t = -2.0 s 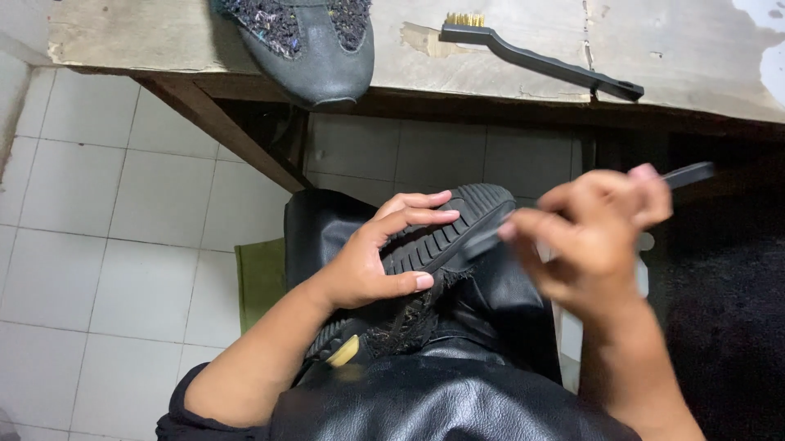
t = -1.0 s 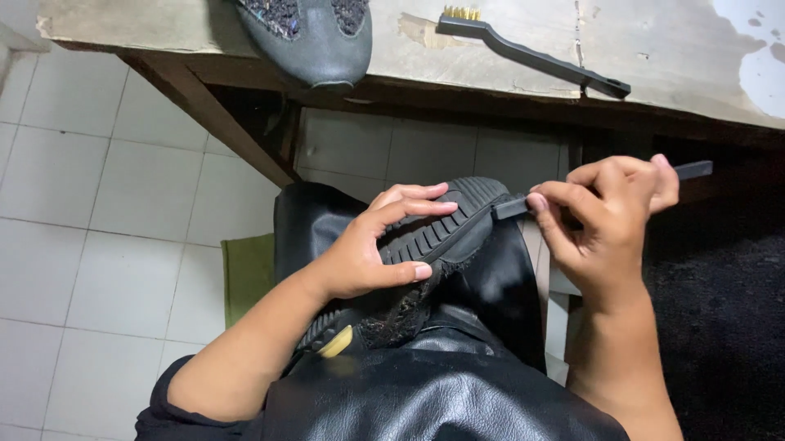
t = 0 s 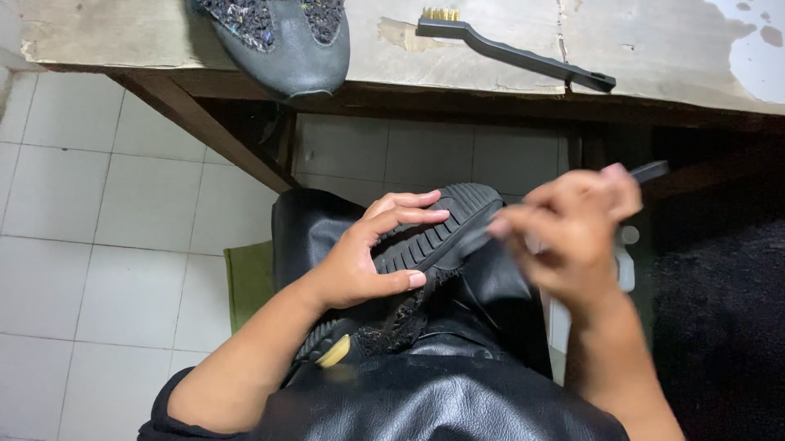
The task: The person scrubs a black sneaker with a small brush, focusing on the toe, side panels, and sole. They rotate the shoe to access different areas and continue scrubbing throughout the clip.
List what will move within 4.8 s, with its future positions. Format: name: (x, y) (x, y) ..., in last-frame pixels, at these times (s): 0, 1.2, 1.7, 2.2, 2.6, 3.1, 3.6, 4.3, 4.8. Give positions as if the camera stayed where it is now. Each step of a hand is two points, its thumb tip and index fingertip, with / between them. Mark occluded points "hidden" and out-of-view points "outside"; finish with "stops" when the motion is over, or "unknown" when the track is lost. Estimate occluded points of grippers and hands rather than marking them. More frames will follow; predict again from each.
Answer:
black sneaker with tweed panels: (392, 301) (382, 287) (382, 281) (381, 285) (379, 284) stops
small black brush with dark bristles: (558, 208) (579, 186) (536, 218) (546, 199) (556, 192) (531, 218) (513, 223) (492, 226) (542, 185)
left hand: (425, 280)/(443, 219) (415, 277)/(428, 209) (395, 280)/(412, 204) (397, 280)/(411, 210) (394, 275)/(407, 208) (395, 264)/(405, 199) (403, 261)/(410, 198) (401, 261)/(408, 199) (392, 261)/(404, 199)
right hand: (498, 224)/(500, 221) (512, 195)/(514, 191) (479, 224)/(477, 216) (482, 203)/(482, 195) (491, 197)/(489, 192) (462, 224)/(459, 219) (458, 228)/(453, 226) (440, 239)/(438, 232) (481, 198)/(481, 192)

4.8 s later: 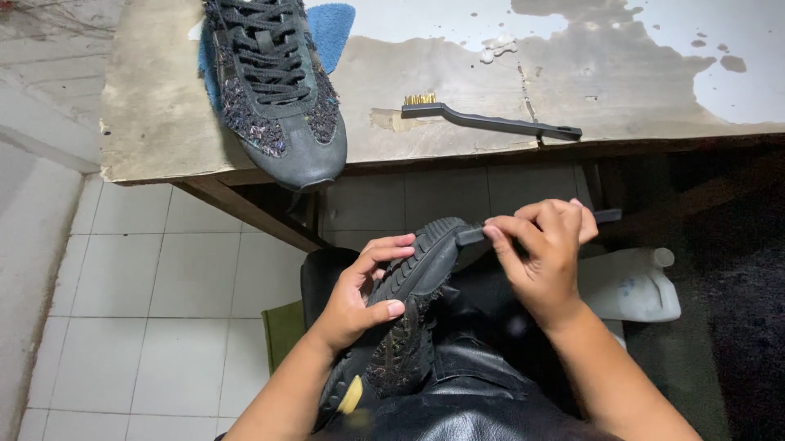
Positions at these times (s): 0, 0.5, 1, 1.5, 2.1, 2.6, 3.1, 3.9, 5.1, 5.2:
black sneaker with tweed panels: (395, 331) (394, 329) (390, 327) (390, 326) (390, 326) (392, 325) (394, 325) (396, 333) (415, 282) (422, 284)
small black brush with dark bristles: (540, 225) (509, 260) (517, 248) (527, 239) (522, 239) (524, 240) (502, 260) (529, 234) (479, 267) (482, 273)
left hand: (407, 312)/(413, 252) (404, 311)/(410, 251) (396, 308)/(407, 248) (394, 305)/(406, 247) (392, 307)/(405, 246) (401, 300)/(408, 244) (411, 301)/(415, 247) (423, 311)/(423, 257) (375, 323)/(306, 251) (386, 330)/(301, 260)
right hand: (484, 243)/(484, 238) (459, 271)/(459, 266) (469, 256)/(468, 251) (475, 249)/(472, 242) (478, 247)/(475, 240) (468, 254)/(466, 248) (457, 272)/(456, 266) (481, 252)/(480, 248) (467, 309)/(469, 276) (467, 313)/(475, 279)

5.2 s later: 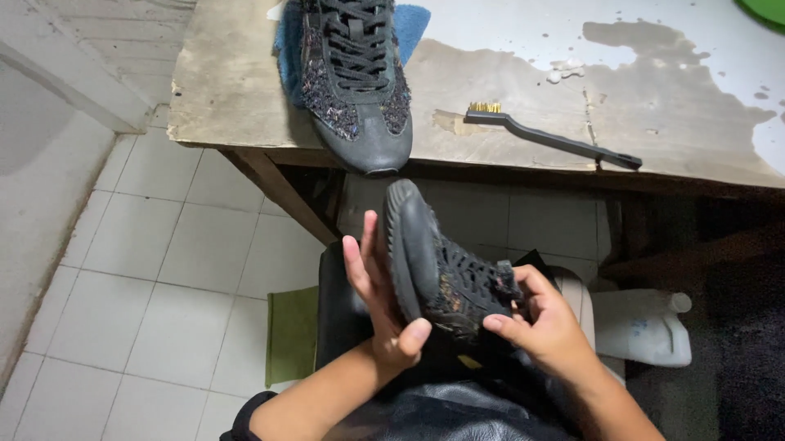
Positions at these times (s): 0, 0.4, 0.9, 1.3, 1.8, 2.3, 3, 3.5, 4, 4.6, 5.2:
black sneaker with tweed panels: (454, 284) (467, 298) (456, 300) (447, 308) (451, 315) (453, 309) (471, 291) (477, 280) (485, 273) (508, 265) (530, 264)
small black brush with dark bristles: (508, 284) (559, 301) (557, 297) (544, 293) (539, 296) (544, 298) (553, 343) (539, 351) (533, 357) (523, 359) (532, 367)
left hand: (423, 320)/(347, 240) (427, 330)/(356, 238) (403, 313)/(370, 234) (382, 287)/(366, 239) (388, 288)/(378, 245) (423, 347)/(381, 238) (379, 303)/(383, 251) (409, 308)/(386, 250) (391, 305)/(390, 257) (428, 293)/(421, 245) (406, 283)/(427, 252)
right hand: (488, 321)/(500, 289) (515, 335)/(525, 302) (520, 332)/(522, 299) (515, 336)/(514, 297) (512, 339)/(510, 300) (514, 338)/(514, 302) (515, 338)/(525, 308) (509, 332)/(518, 310) (508, 327)/(519, 317) (537, 328)/(522, 319) (539, 329)/(529, 324)

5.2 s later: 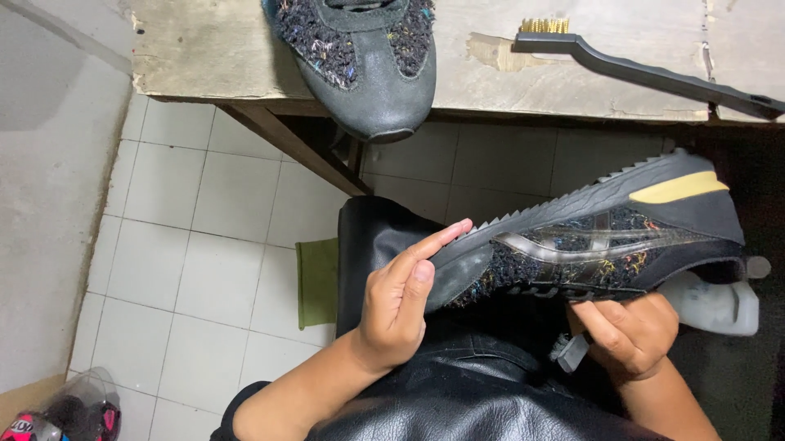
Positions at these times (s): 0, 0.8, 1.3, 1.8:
black sneaker with tweed panels: (586, 240) (565, 238) (544, 246) (497, 258)
small black brush with dark bristles: (574, 350) (567, 342) (575, 340) (574, 320)
left hand: (428, 267)/(455, 227) (466, 283)/(455, 224) (419, 268)/(440, 214) (412, 165)/(365, 107)
right hand: (586, 308)/(574, 302) (569, 299)/(566, 299) (562, 298)/(561, 297) (526, 303)/(539, 292)

